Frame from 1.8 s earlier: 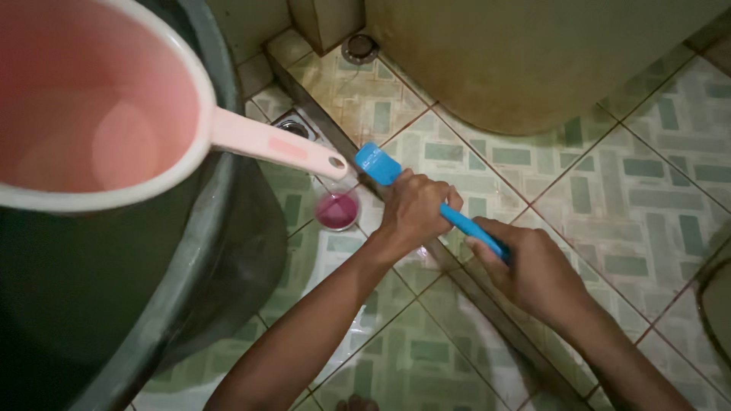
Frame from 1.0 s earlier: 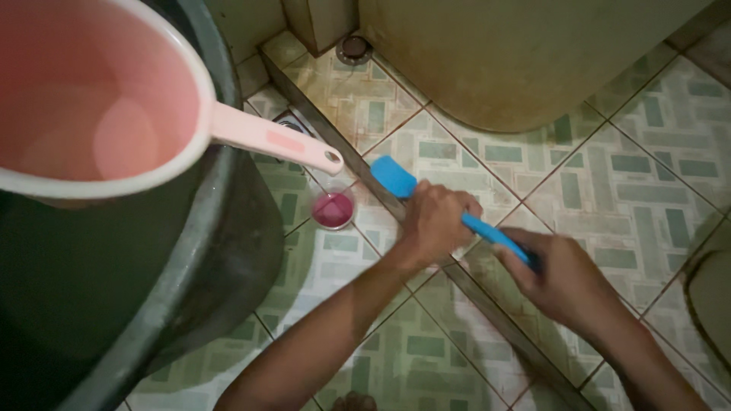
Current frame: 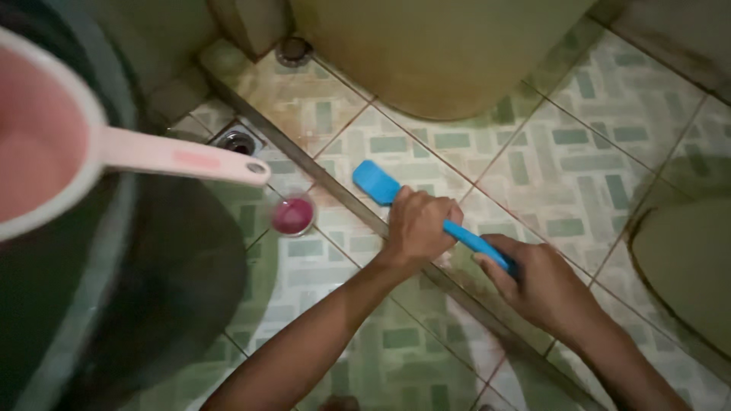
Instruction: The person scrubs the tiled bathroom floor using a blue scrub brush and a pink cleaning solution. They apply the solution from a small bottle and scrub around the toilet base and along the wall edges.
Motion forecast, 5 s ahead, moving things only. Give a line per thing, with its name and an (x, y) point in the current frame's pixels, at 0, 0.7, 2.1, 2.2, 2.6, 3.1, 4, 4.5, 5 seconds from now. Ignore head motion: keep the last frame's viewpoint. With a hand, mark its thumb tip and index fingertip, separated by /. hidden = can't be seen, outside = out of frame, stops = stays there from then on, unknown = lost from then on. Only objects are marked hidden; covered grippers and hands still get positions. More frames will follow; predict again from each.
blue scrub brush: (444, 226) (563, 258) (456, 211) (474, 235) (437, 207) (484, 196) (538, 239) (555, 229) (581, 256)
small clear plastic cup: (292, 213) (292, 213) (292, 213) (292, 213) (292, 213) (292, 213) (292, 213) (308, 217) (370, 220)
left hand: (454, 219)/(453, 225) (577, 267)/(573, 261) (462, 202)/(459, 210) (482, 224)/(479, 233) (443, 212)/(443, 208) (496, 190)/(490, 199) (310, 223)/(277, 179) (315, 235)/(290, 176) (373, 240)/(335, 158)
right hand: (483, 261)/(485, 246) (611, 306)/(619, 289) (505, 255)/(498, 232) (525, 276)/(520, 261) (478, 243)/(475, 232) (524, 235)/(524, 228) (541, 268)/(544, 258) (558, 254)/(566, 239) (587, 274)/(594, 261)

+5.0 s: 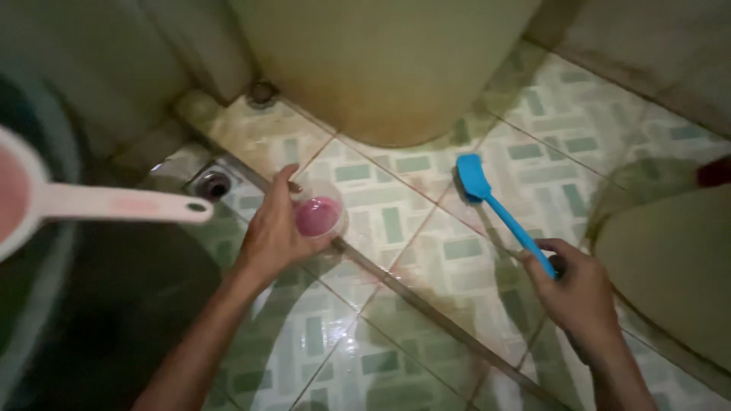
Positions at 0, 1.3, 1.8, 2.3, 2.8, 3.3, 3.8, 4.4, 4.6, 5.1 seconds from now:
blue scrub brush: (523, 237) (543, 267) (535, 268) (537, 274) (536, 275) (529, 272) (533, 273) (535, 282) (533, 283) (535, 173)
small clear plastic cup: (318, 213) (413, 200) (414, 186) (427, 180) (442, 174) (455, 169) (470, 167) (411, 170) (393, 171) (348, 173)
left hand: (332, 238)/(292, 166) (411, 225)/(375, 155) (418, 204)/(390, 151) (427, 198)/(399, 143) (429, 190)/(416, 127) (432, 182)/(439, 133) (466, 182)/(456, 110) (477, 165)/(468, 105) (479, 171)/(466, 102) (345, 198)/(320, 131)
right hand: (528, 253)/(536, 242) (546, 287)/(553, 277) (540, 288)/(547, 281) (539, 291)/(544, 280) (539, 296)/(542, 287) (535, 293)/(539, 283) (539, 298)/(541, 289) (542, 305)/(542, 298) (541, 306)/(541, 299) (540, 186)/(542, 178)

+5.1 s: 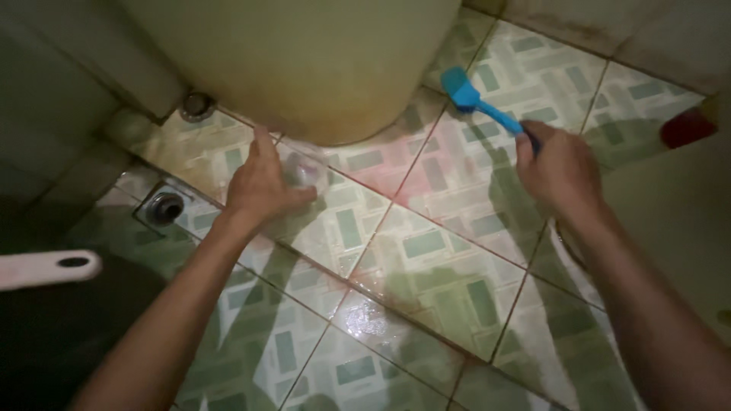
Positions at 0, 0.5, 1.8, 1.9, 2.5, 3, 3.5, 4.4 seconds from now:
blue scrub brush: (516, 128) (512, 147) (499, 174) (522, 157) (443, 204) (449, 187) (361, 145) (351, 149)
small clear plastic cup: (303, 171) (268, 168) (245, 153) stops
left hand: (311, 195)/(267, 125) (279, 184)/(228, 119) (375, 174)/(342, 91) (369, 184)/(337, 103) (347, 194)/(315, 125) (318, 198)/(311, 159) (347, 205)/(344, 175) (346, 180)/(323, 130)
right hand: (522, 143)/(524, 131) (516, 162)/(516, 150) (520, 182)/(515, 165) (532, 177)/(532, 167) (455, 223)/(453, 205) (470, 210)/(461, 184) (375, 164)/(360, 132) (355, 166)/(358, 152)

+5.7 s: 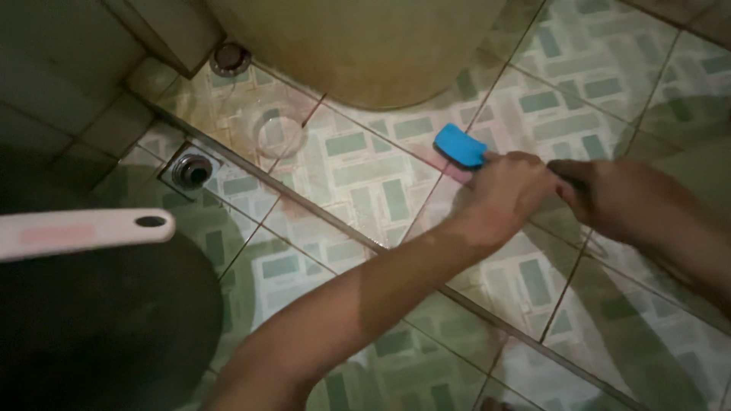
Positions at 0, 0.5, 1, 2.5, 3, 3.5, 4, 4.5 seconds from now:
blue scrub brush: (537, 171) (570, 164) (555, 162) (470, 173) (528, 173) (513, 205) (507, 179) (524, 140)
left hand: (539, 185)/(535, 186) (456, 208)/(441, 211) (416, 193)/(399, 189) (364, 181)/(356, 148) (378, 174)/(373, 137) (391, 176)/(390, 136) (379, 180)/(380, 153) (383, 185)/(379, 171)
right hand: (553, 188)/(546, 169) (588, 185)/(578, 160) (566, 177)/(559, 161) (476, 189)/(477, 175) (548, 197)/(539, 175) (543, 226)/(527, 199) (515, 193)/(512, 174) (527, 152)/(530, 149)

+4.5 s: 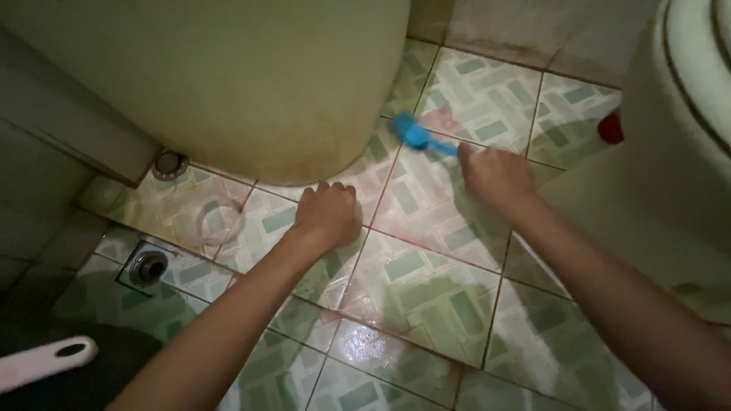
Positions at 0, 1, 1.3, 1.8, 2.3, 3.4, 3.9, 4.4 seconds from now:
blue scrub brush: (463, 154) (467, 190) (470, 160) outside hidden outside outside outside
white brush with yellow bristles: hidden hidden outside outside (656, 84) (411, 260) (460, 281) (497, 278)
left hand: (350, 214)/(346, 203) (344, 230)/(336, 198) (450, 156)/(451, 116) unknown
right hand: (467, 163)/(470, 160) (468, 194)/(472, 186) (470, 174)/(472, 169) (666, 16)/(651, 28) unknown

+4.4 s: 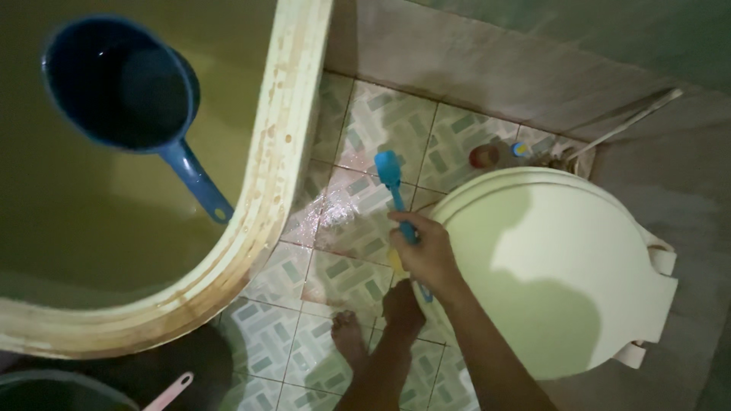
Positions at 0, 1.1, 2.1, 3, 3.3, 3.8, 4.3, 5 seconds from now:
blue scrub brush: (403, 219) (518, 186) (655, 221) (623, 216) (613, 212) (627, 204) (617, 194) (542, 198)
small dark red bottle: (485, 156) (485, 156) (416, 186) (451, 183) (456, 174) (466, 175) hidden hidden
left hand: (425, 295)/(414, 294) (400, 224)/(395, 217) (480, 201)/(471, 172) (522, 173)/(507, 163) (536, 172)/(520, 152) (552, 177)/(518, 168) (527, 163)/(511, 161) (538, 187)/(539, 169)
right hand: (395, 232)/(390, 218) (508, 197)/(498, 190) (644, 219)/(630, 225) (628, 229)/(627, 228) (617, 225)/(622, 229) (627, 214)/(633, 215) (617, 199)/(620, 194) (549, 209)/(553, 207)

